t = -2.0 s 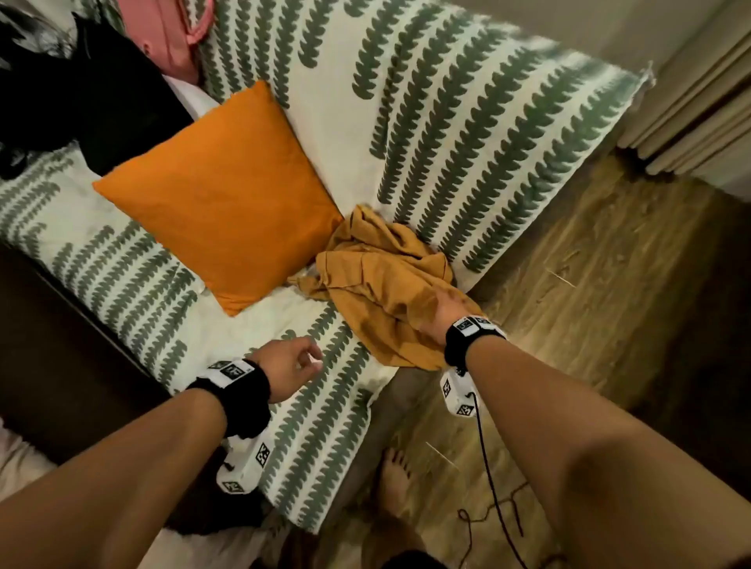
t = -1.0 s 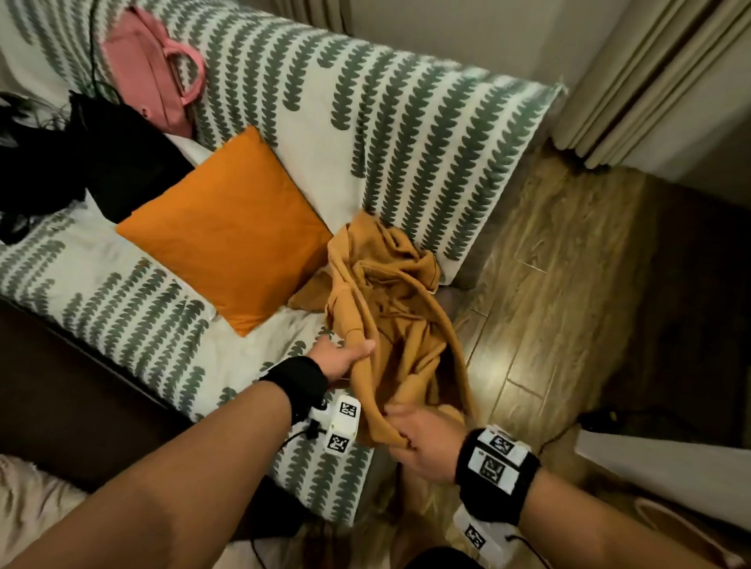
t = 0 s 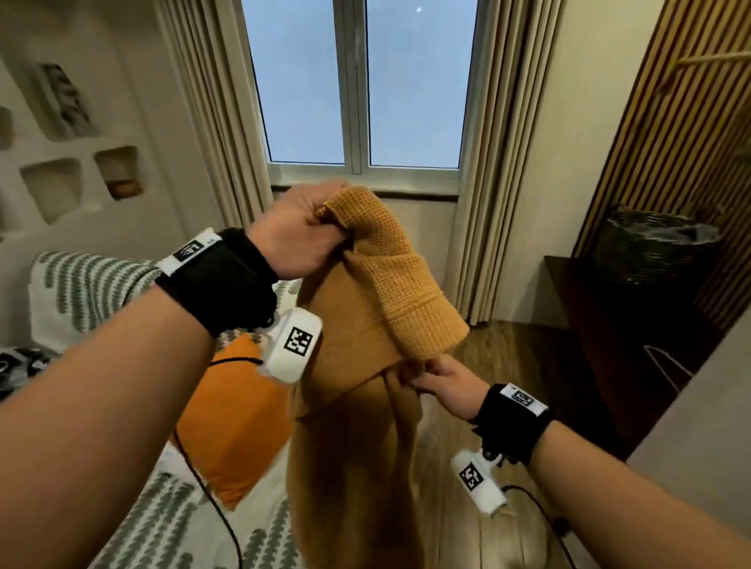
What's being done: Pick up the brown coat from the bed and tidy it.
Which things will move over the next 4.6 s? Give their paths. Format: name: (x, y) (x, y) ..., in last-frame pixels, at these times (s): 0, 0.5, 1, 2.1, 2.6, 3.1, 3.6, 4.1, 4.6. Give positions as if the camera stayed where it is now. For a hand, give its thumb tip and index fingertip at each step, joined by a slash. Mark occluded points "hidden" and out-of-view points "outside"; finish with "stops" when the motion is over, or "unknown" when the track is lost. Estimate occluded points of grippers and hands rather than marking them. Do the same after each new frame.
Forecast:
mustard brown knit coat: (364, 375) (430, 344) (446, 355) (421, 379) (439, 373) (438, 392) (444, 413) (435, 389) (472, 383)
left hand: (360, 230)/(381, 226) (323, 240)/(354, 236) (338, 272)/(354, 268) (365, 194)/(386, 194) (350, 222)/(349, 243) (370, 251)/(367, 248) (450, 263)/(460, 268) (339, 235)/(334, 251) (383, 281)/(366, 300)
right hand: (405, 379)/(398, 367) (492, 264)/(480, 252) (513, 225)/(495, 234) (486, 338)/(479, 341) (574, 233)/(579, 246) (532, 272)/(525, 283) (466, 362)/(466, 345) (531, 299)/(511, 298) (553, 224)/(544, 216)

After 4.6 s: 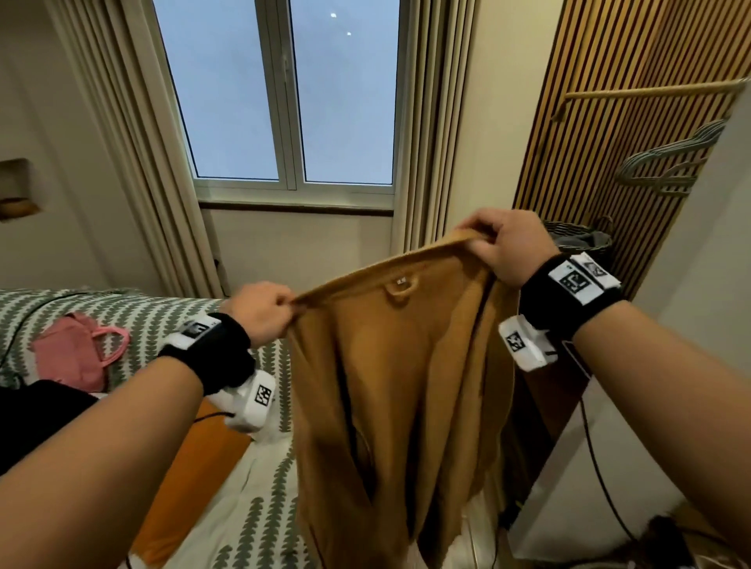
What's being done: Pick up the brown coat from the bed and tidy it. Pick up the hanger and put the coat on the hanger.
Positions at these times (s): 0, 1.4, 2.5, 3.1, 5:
mustard brown knit coat: (399, 399) (427, 449) (491, 363) (464, 276) (482, 274)
gray clothes hanger: (584, 354) (584, 354) (584, 354) hidden (606, 369)
left hand: (307, 302)/(290, 323) (383, 352)/(392, 375) (472, 300)/(467, 310) (482, 266)/(474, 241) (463, 269)/(467, 265)
right hand: (462, 240)/(454, 233) (445, 345)/(443, 359) (506, 307)/(496, 288) (475, 228)/(477, 212) (556, 331)/(565, 339)

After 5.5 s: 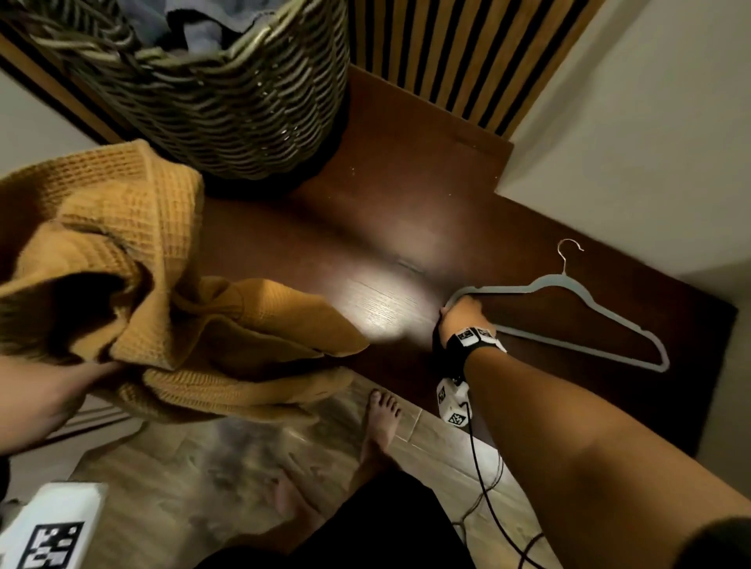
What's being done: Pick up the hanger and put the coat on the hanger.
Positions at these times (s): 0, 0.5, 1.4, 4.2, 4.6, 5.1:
mustard brown knit coat: (158, 293) outside hidden hidden hidden hidden
gray clothes hanger: (557, 311) (547, 354) hidden hidden hidden hidden
left hand: (58, 373)/(58, 327) outside unknown
right hand: (445, 310)/(463, 306) (492, 390)/(470, 414) unknown

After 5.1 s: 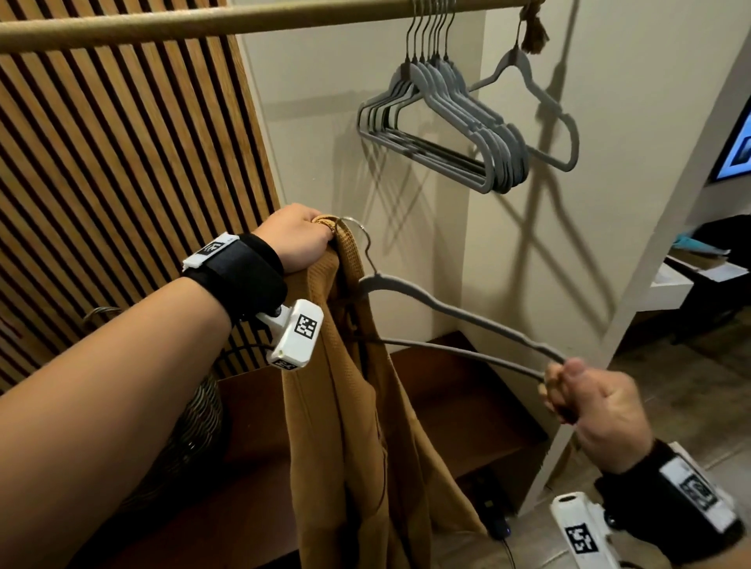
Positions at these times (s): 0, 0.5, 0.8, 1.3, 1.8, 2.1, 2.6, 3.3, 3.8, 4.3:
mustard brown knit coat: (358, 417) (356, 420) (350, 419) (357, 421) (369, 433) (360, 419) (313, 379) (308, 373) (359, 392) (345, 393)
gray clothes hanger: (381, 303) (386, 319) (370, 344) (382, 268) (398, 283) (381, 248) (281, 141) (218, 240) (353, 288) (327, 264)
left hand: (327, 227)/(335, 246) (312, 232)/(324, 241) (330, 225)/(345, 233) (347, 243)/(360, 264) (360, 290)/(366, 299) (345, 258)/(342, 266) (244, 163)/(248, 177) (175, 239)/(190, 236) (314, 287)/(302, 291) (290, 269)/(283, 280)
right hand: (574, 358)/(567, 412) (587, 363)/(576, 416) (547, 366)/(541, 417) (625, 322)/(603, 369) (620, 315)/(602, 362) (586, 304)/(556, 300) (374, 351)/(369, 344) (424, 201)/(458, 228) (437, 185)/(462, 218) (429, 264)/(418, 257)

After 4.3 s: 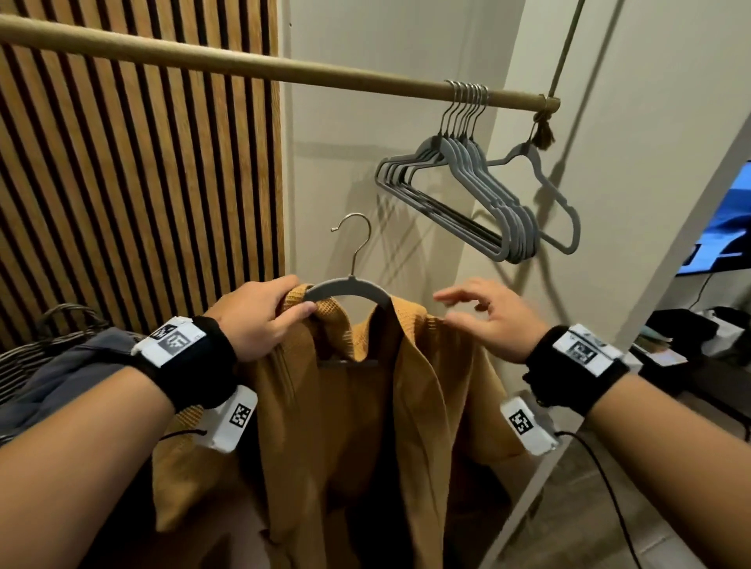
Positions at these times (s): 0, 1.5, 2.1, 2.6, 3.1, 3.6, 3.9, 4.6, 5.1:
mustard brown knit coat: (352, 434) (373, 437) (376, 440) (371, 432) (398, 441) (409, 433) (398, 417) (400, 413) (437, 403)
gray clothes hanger: (351, 303) (387, 295) (408, 307) (402, 297) (398, 306) (434, 293) (454, 277) (416, 274) (495, 238)
left hand: (316, 302)/(306, 312) (301, 291)/(316, 276) (319, 302)/(340, 288) (316, 296)/(334, 281) (366, 278)/(374, 291) (360, 311)/(368, 290) (338, 271)/(347, 256) (309, 282)/(321, 272) (262, 308)/(271, 304)
right hand: (445, 318)/(433, 309) (562, 320)/(539, 318) (487, 271)/(480, 287) (467, 318)/(454, 301) (468, 324)/(454, 311) (493, 317)/(483, 318) (523, 286)/(506, 297) (501, 314)/(480, 309) (585, 278)/(574, 276)

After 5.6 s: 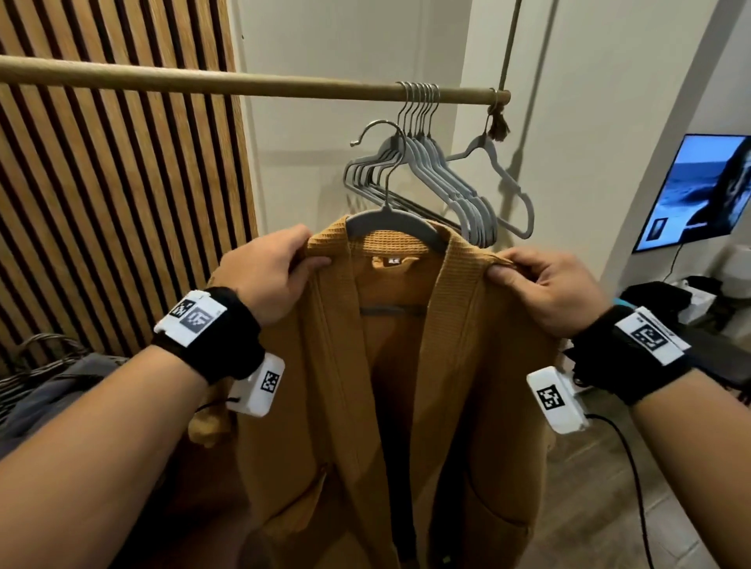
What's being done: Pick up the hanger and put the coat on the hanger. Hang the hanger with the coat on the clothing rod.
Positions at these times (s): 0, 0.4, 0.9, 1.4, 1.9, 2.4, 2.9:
mustard brown knit coat: (387, 399) (348, 390) (342, 382) (332, 323) (315, 298) (316, 308) (329, 323)
gray clothes hanger: (391, 237) (337, 225) (349, 209) (327, 144) (300, 131) (298, 154) (331, 161)
left hand: (331, 261)/(318, 257) (275, 233)/(268, 234) (285, 219)/(279, 219) (270, 169)/(266, 153) (278, 151)/(284, 154) (281, 171)/(287, 170) (308, 312)/(303, 292)
right hand: (490, 269)/(479, 267) (514, 344)/(515, 335) (449, 272)/(446, 277) (420, 182)/(421, 201) (347, 156)/(352, 177) (336, 177)/(345, 194) (388, 283)/(407, 266)

